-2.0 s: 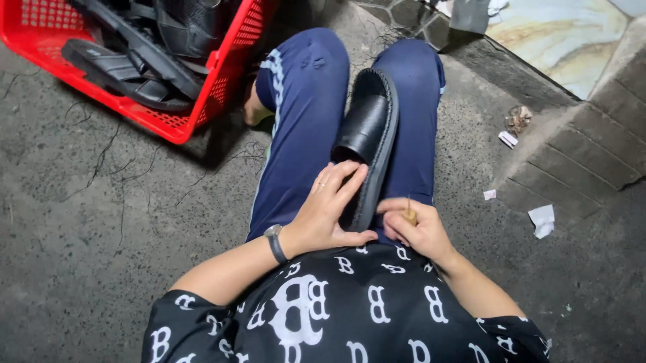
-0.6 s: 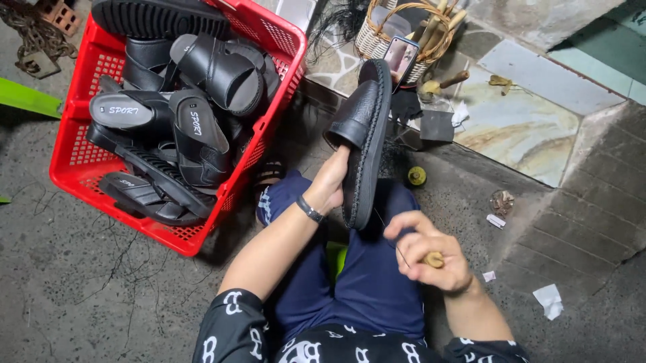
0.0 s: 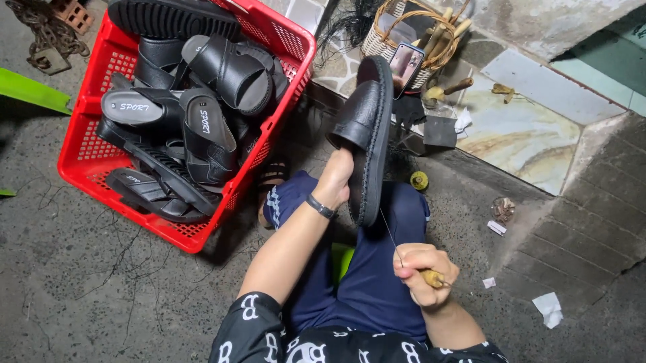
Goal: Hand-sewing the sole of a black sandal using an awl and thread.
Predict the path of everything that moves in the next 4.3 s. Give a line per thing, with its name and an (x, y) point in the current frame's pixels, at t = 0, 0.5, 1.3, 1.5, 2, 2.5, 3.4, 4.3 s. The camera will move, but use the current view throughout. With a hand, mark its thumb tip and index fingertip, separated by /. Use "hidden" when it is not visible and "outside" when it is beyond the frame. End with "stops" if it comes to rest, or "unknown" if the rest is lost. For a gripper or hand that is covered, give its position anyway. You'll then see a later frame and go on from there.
black single-strap slide sandal: (365, 133) (365, 135) (364, 138) (367, 138) (352, 92) (330, 86) (329, 78) (311, 75)
wooden-handled awl: (432, 277) (407, 229) (427, 271) (433, 272) (492, 202) (404, 145) (397, 134) (398, 141)
left hand: (353, 139)/(360, 144) (349, 140)/(353, 138) (346, 138)/(344, 127) (344, 137)/(340, 124) (337, 112)/(322, 85) (323, 103)/(302, 86) (326, 104)/(301, 83) (311, 94)/(283, 79)
right hand: (400, 266)/(400, 267) (385, 219)/(385, 211) (403, 267)/(392, 256) (405, 261)/(399, 255) (461, 186)/(466, 164) (386, 134)/(378, 131) (377, 129)/(375, 121) (372, 147)/(370, 119)

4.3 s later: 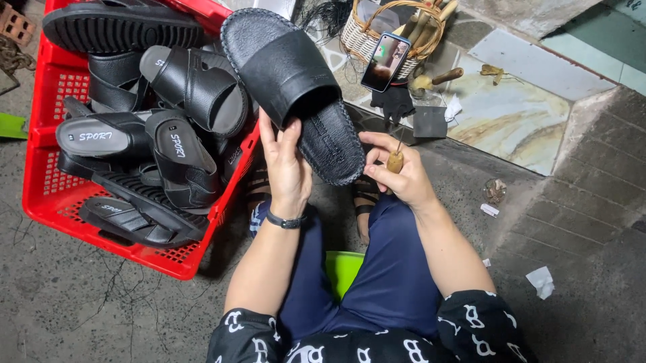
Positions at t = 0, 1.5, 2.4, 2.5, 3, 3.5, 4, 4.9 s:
black single-strap slide sandal: (293, 96) (313, 98) outside outside outside hidden hidden hidden
black cross-strap sandal: (195, 89) (195, 89) (195, 89) (195, 89) (195, 89) (195, 89) (195, 89) (277, 182)
wooden-handled awl: (395, 161) (384, 174) outside (376, 4) (469, 296) (454, 296) (419, 194) (403, 263)
left hand: (295, 119)/(261, 100) (302, 124)/(280, 96) (308, 276)/(304, 248) (309, 275)/(306, 249) (333, 272)/(334, 248) (395, 337)/(411, 325) (387, 277)/(400, 261) (302, 237)/(277, 215)
right hand: (367, 170)/(362, 138) (357, 173)/(362, 139) outside (316, 7)/(299, 3) (457, 273)/(449, 259) (444, 277)/(441, 265) (407, 182)/(401, 179) (381, 259)/(388, 219)

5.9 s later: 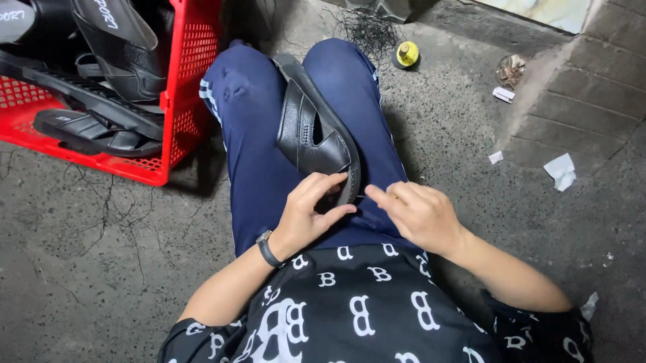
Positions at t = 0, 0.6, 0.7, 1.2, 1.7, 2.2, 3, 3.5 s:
tangle of black thread: (369, 32) (369, 32) (369, 32) (369, 32) (369, 32) (369, 32) (364, 31) outside
left hand: (355, 208)/(347, 175) (353, 210)/(347, 175) (353, 209)/(347, 176) (350, 201)/(348, 173) (350, 200)/(348, 171) (275, 147)/(274, 129) (302, 79)/(313, 87) (311, 48)/(315, 35)
right hand: (387, 202)/(368, 189) (387, 204)/(364, 191) (387, 205)/(365, 192) (390, 204)/(367, 188) (372, 196)/(352, 180) (401, 126)/(394, 114) (352, 43)/(349, 40) outside

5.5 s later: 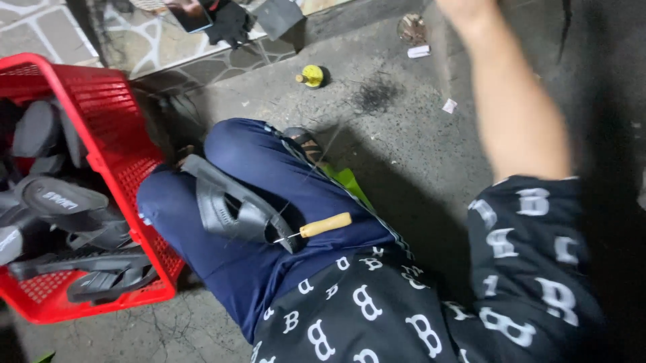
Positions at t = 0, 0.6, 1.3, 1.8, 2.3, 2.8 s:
right hand: outside (186, 262)/(176, 247) (264, 238)/(261, 238) (298, 232)/(281, 227) (531, 39)/(524, 32) (316, 215)/(304, 212)

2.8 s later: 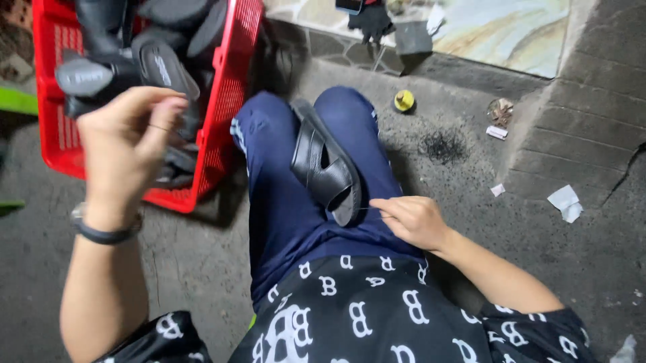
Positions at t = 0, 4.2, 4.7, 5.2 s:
wooden-handled awl: hidden hidden (424, 131) (369, 190)
right hand: (389, 207)/(380, 199) (445, 96)/(438, 94) (382, 141)/(399, 109) (354, 205)/(356, 162)

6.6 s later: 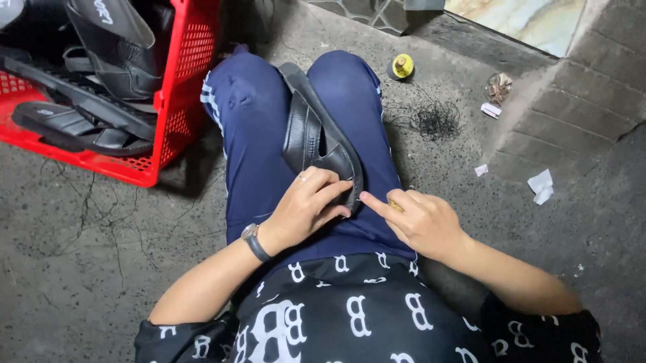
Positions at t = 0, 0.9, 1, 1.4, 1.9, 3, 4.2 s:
black cross-strap sandal: (321, 139) (314, 142) (313, 144) (316, 146) (320, 152) (318, 157) (317, 159)
wooden-handled awl: (395, 205) (364, 201) (364, 201) hidden hidden (372, 232) hidden
left hand: (352, 210)/(349, 186) (335, 212)/(329, 211) (340, 231)/(336, 230) (321, 236)/(332, 236) (334, 213)/(329, 206) (329, 240)/(339, 197) (153, 165)/(151, 165)
right hand: (388, 211)/(366, 196) (366, 208)/(359, 195) (366, 208)/(362, 197) (361, 218)/(354, 204) (361, 220)/(358, 207) (350, 234)/(343, 233) unknown

